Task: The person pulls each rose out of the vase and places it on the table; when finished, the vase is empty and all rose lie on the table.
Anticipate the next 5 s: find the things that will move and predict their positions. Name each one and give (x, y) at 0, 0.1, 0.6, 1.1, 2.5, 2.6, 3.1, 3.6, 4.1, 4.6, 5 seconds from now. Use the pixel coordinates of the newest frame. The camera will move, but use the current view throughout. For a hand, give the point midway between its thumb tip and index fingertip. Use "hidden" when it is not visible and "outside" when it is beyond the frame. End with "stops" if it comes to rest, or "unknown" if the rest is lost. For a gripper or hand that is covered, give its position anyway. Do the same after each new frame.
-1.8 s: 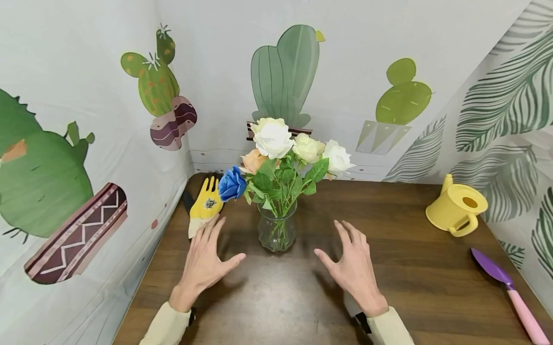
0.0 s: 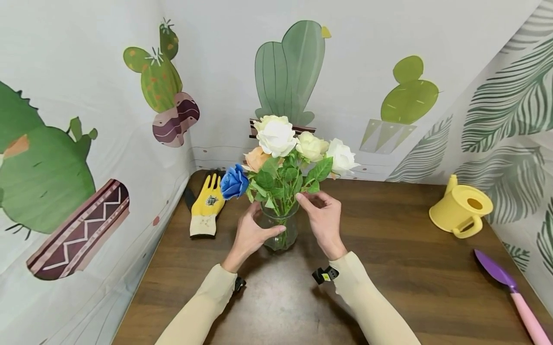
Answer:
white rose: (321, 172) (320, 172) (322, 173) (326, 167) (361, 154) (364, 153) (387, 146) (415, 143) (435, 145) (428, 168) (417, 185)
right hand: (299, 195) (300, 195) (301, 192) (304, 187) (336, 167) (339, 166) (358, 160) (381, 155) (404, 160) (411, 178) (411, 194)

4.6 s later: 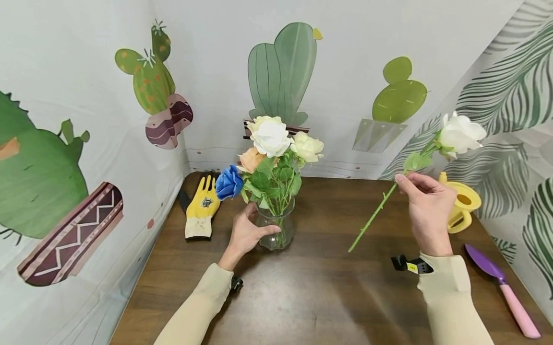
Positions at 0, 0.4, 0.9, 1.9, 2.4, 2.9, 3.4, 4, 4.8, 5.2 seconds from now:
white rose: (418, 165) (409, 183) (400, 200) (394, 223) stops
right hand: (402, 175) (403, 191) (399, 207) (399, 228) (399, 229) (399, 230) (404, 226) (388, 206) (333, 191) (311, 185)

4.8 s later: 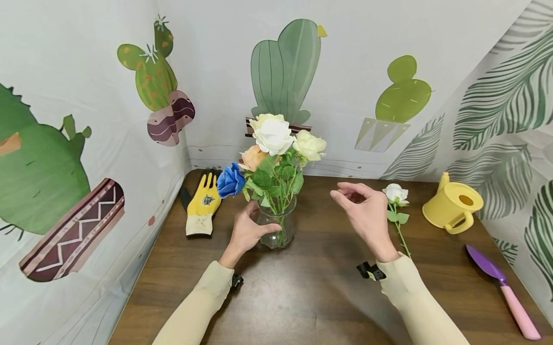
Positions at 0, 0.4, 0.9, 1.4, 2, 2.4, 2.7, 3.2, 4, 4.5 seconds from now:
pale yellow rose: (296, 172) (296, 172) (296, 172) (296, 171) (296, 171) (298, 170) (302, 167) (310, 160) (331, 149) (364, 138)
right hand: (335, 190) (313, 184) (296, 176) (293, 175) (294, 175) (297, 174) (300, 170) (310, 163) (335, 148) (371, 134)

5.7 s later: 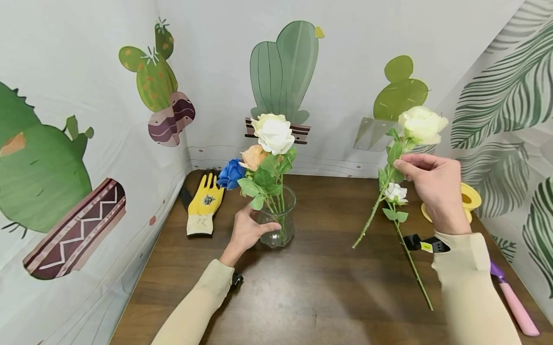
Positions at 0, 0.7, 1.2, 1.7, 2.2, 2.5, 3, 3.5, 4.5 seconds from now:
pale yellow rose: (393, 166) (389, 192) (385, 212) (381, 220) (381, 222) stops
right hand: (398, 160) (389, 189) (386, 209) (383, 217) (383, 221) (383, 220) (383, 219) (369, 210) (306, 188)

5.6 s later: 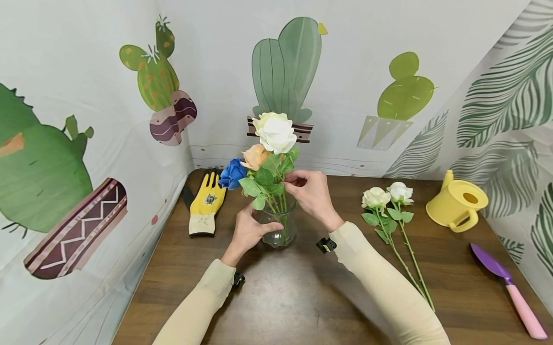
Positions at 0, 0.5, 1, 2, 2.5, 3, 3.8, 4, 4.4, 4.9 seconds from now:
white rose: (282, 169) (285, 169) (296, 160) (344, 134) (370, 128) (385, 147) (370, 192) (369, 204) (369, 215) (369, 222)
right hand: (284, 182) (288, 179) (297, 166) (342, 134) (367, 128) (383, 148) (371, 194) (369, 204) (369, 217) (370, 225)

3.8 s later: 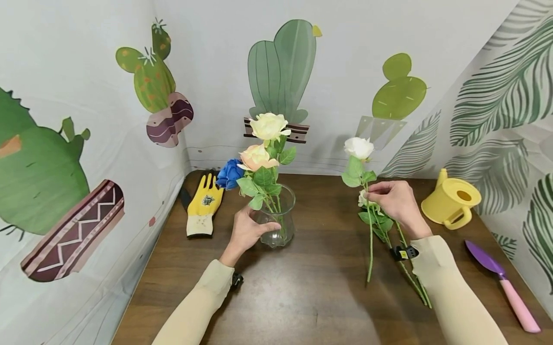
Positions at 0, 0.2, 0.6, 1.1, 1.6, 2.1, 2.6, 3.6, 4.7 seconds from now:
white rose: (365, 190) (365, 201) (365, 211) (364, 218) (364, 221) (364, 223) (357, 216) stops
right hand: (367, 193) (366, 203) (366, 216) (367, 223) (368, 227) (368, 228) (365, 224) (335, 195) (279, 176)

